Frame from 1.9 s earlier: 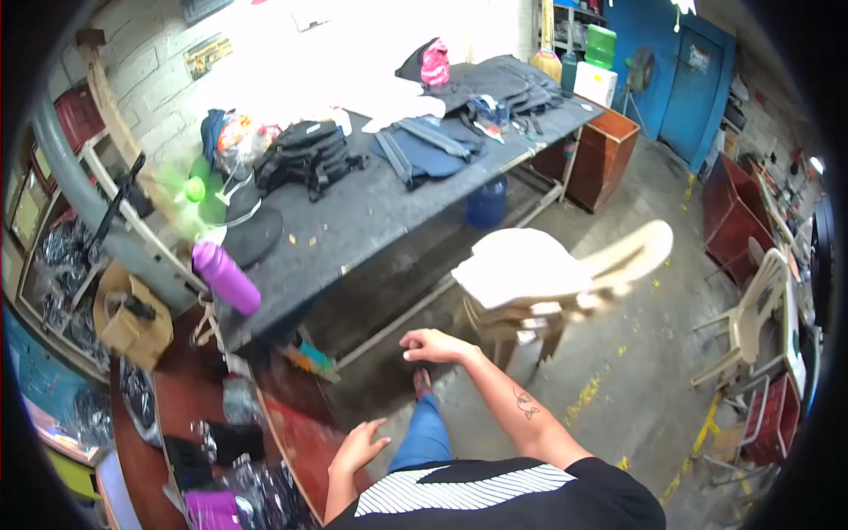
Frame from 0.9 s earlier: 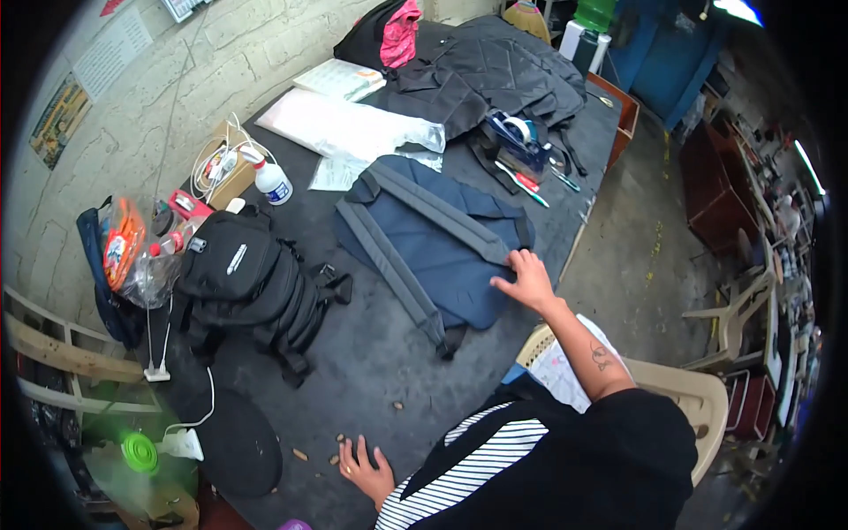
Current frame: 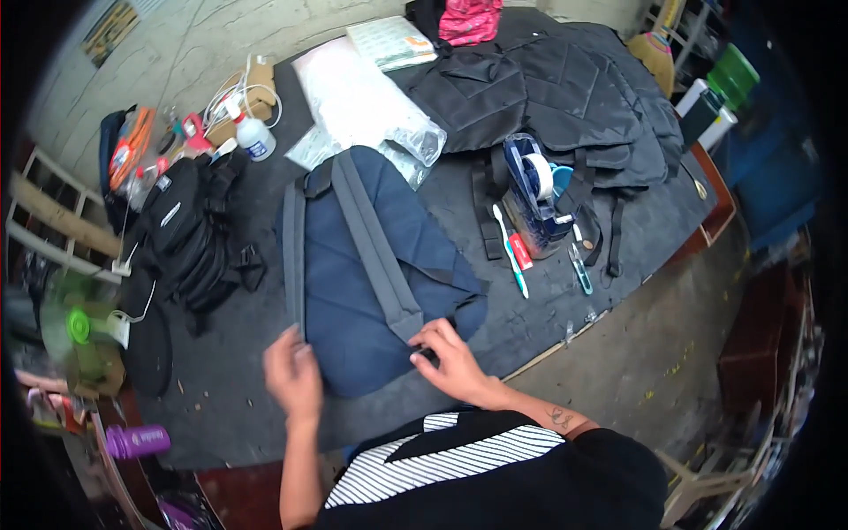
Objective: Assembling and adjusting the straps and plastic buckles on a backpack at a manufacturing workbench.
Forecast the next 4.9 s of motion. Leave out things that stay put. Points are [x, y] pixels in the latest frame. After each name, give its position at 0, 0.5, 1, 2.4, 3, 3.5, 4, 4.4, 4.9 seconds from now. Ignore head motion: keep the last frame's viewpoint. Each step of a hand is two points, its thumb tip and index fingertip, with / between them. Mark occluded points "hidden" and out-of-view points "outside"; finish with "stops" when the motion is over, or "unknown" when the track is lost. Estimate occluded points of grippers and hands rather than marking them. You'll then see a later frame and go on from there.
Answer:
navy backpack with grey straps: [374, 272] [386, 282] [375, 284] [391, 244] [385, 247] [376, 233] [353, 214] [361, 213] [356, 229]
left hand: [305, 351]/[293, 329] [259, 213]/[258, 147] [309, 118]/[318, 92] [343, 89]/[343, 58] [337, 106]/[338, 74] [323, 321]/[291, 260] [98, 226]/[106, 168] [208, 120]/[208, 73] [264, 66]/[254, 63]
right hand: [417, 358]/[416, 343] [466, 267]/[467, 240] [444, 273]/[446, 254] [516, 281]/[521, 269] [519, 293]/[524, 286] [468, 308]/[464, 299] [380, 317]/[370, 290] [374, 316]/[370, 283] [283, 158]/[299, 180]

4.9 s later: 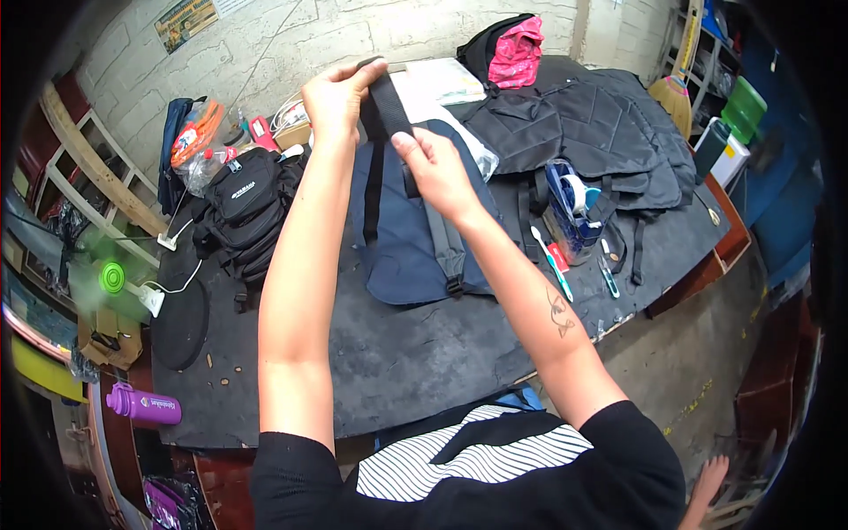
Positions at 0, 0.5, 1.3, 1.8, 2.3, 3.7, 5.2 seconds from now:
navy backpack with grey straps: [421, 225] [441, 219] [430, 206] [445, 224] [444, 221] [460, 204] [438, 212]
green thread snips: [608, 278] [608, 278] [608, 278] [608, 278] hidden [603, 283] [542, 151]
left hand: [385, 70]/[371, 67] [386, 157]/[380, 155] [422, 238]/[443, 244] [397, 140]/[396, 145] [434, 47]/[459, 59] [497, 205]/[497, 171] [519, 182]/[521, 152]
right hand: [395, 138]/[402, 158] [423, 324]/[438, 334] [459, 267]/[464, 266] [478, 194]/[470, 166] [520, 103]/[511, 86] [602, 290]/[608, 282] [538, 161]/[544, 148]

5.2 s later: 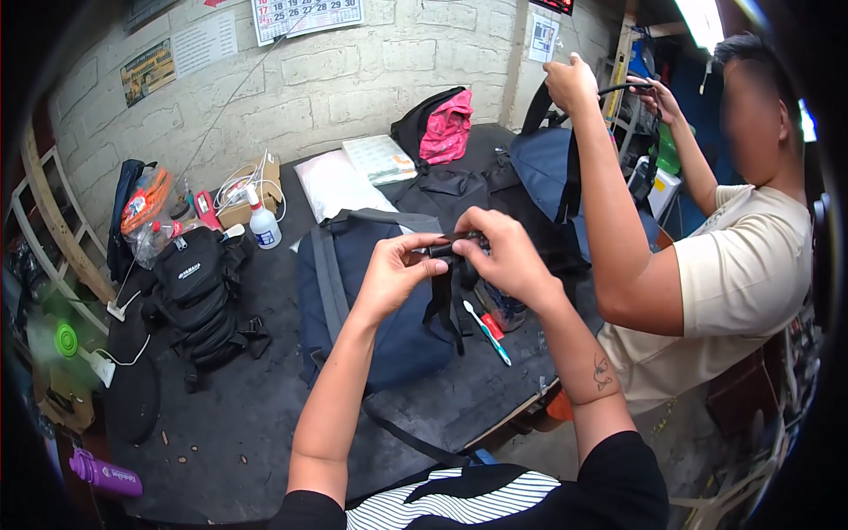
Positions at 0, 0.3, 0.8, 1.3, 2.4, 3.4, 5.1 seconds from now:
navy backpack with grey straps: [371, 302] [376, 301] [379, 301] [370, 295] [365, 304] [359, 310] [358, 312]
green thread snips: [464, 238] [467, 252] [482, 254] hidden hidden [482, 261] [481, 298]
left hand: [444, 269]/[446, 240] [436, 283]/[440, 261] [428, 289]/[428, 276] [431, 266]/[445, 238] [426, 270]/[423, 229] [427, 294]/[432, 285] [427, 319]/[427, 303]
right hand: [462, 247]/[466, 234] [451, 260]/[455, 250] [468, 230]/[466, 228] [455, 250]/[455, 236] [460, 209]/[454, 208] [448, 276]/[448, 262] [456, 299]/[455, 309]

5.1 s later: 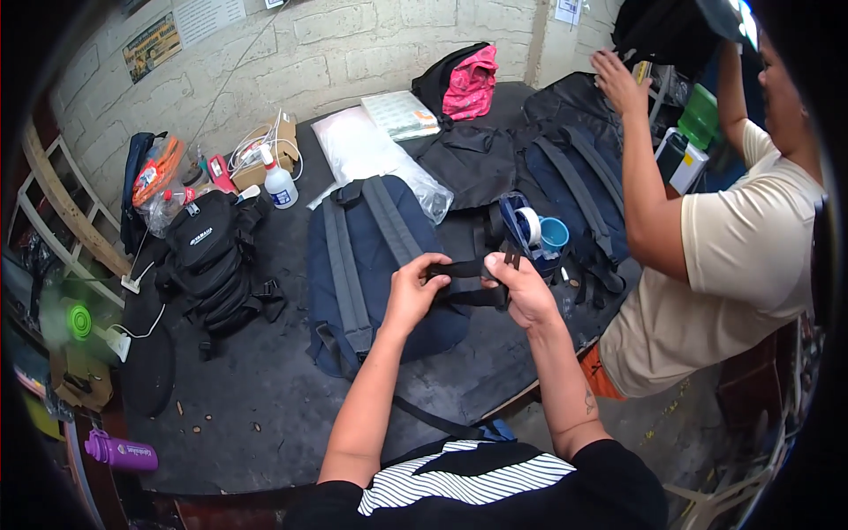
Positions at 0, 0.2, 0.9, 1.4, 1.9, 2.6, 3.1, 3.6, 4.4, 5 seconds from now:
green thread snips: [511, 261] [500, 251] [526, 241] hidden hidden hidden hidden hidden hidden [490, 293]
left hand: [451, 280]/[451, 263] [448, 273]/[445, 253] [445, 274]/[457, 236] [445, 276]/[448, 230] [446, 269]/[463, 233] [446, 263]/[439, 236] [448, 263]/[447, 258] [458, 235]/[459, 204] [433, 185]/[436, 181] [433, 192]/[441, 214]
right hand: [483, 260]/[482, 271] [480, 254]/[474, 253] [513, 227]/[492, 233] [477, 252]/[476, 244] [490, 255]/[479, 271] [457, 271]/[467, 246] [462, 266]/[468, 252] [465, 253]/[480, 239] [447, 241]/[455, 235] [460, 289]/[469, 289]

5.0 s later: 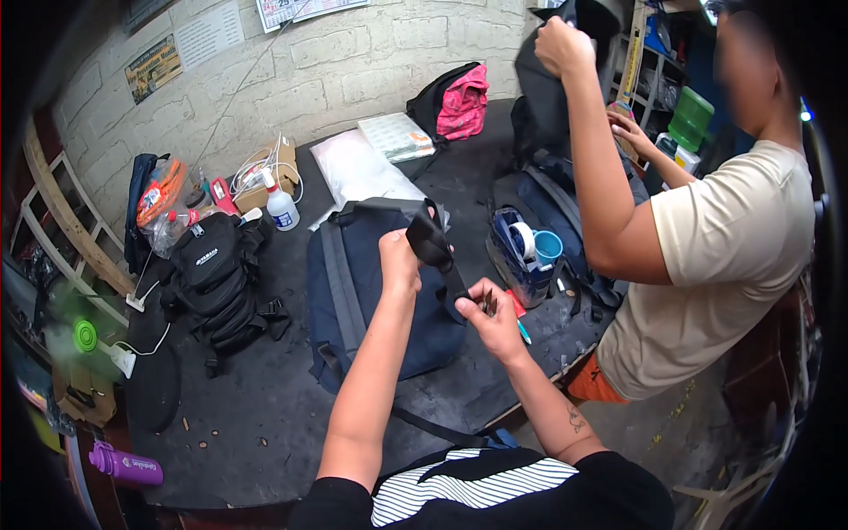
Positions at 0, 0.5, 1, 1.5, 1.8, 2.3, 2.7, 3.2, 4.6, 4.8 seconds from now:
navy backpack with grey straps: [379, 294] [384, 292] [387, 299] [390, 302] [387, 309] [389, 308] [387, 311] [385, 303] [376, 295] [379, 294]
green thread snips: [485, 305] [492, 310] [498, 315] [505, 320] stops
left hand: [427, 211]/[435, 232] [411, 200]/[421, 211] [416, 191]/[400, 172] [401, 197]/[394, 164] [391, 233]/[409, 212] [405, 265]/[416, 242] [401, 271]/[410, 241] [398, 287]/[395, 278] [428, 317]/[440, 303] [459, 331]/[457, 305]
right hand: [456, 302]/[464, 302] [473, 310]/[490, 288] [442, 258]/[447, 232] [448, 261]/[458, 229] [461, 256]/[461, 222] [475, 273]/[465, 249] [449, 276]/[463, 250] [469, 287]/[473, 266] [450, 329]/[453, 309] [457, 324]/[459, 312]

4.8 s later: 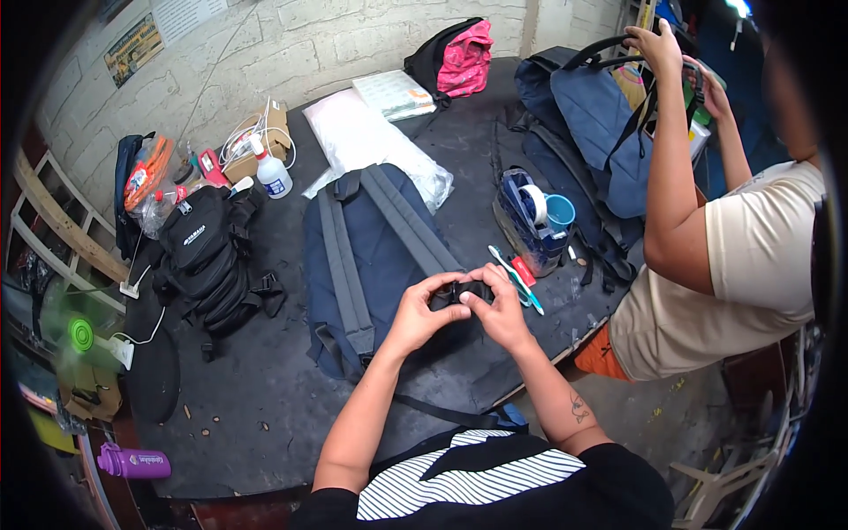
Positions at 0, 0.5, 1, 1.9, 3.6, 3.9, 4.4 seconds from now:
navy backpack with grey straps: [379, 265] [388, 277] [386, 279] [390, 290] [408, 303] stops
left hand: [467, 306]/[465, 276] [454, 297]/[450, 283] [454, 308]/[453, 281] [436, 290]/[390, 236] [432, 202]/[417, 180] [443, 203]/[430, 189] [435, 253]/[421, 235]
right hand: [465, 297]/[467, 284] [503, 286]/[501, 276] [474, 303]/[475, 271] [463, 291]/[466, 281] [605, 300]/[617, 276] [423, 267]/[439, 270] [472, 389]/[488, 390]

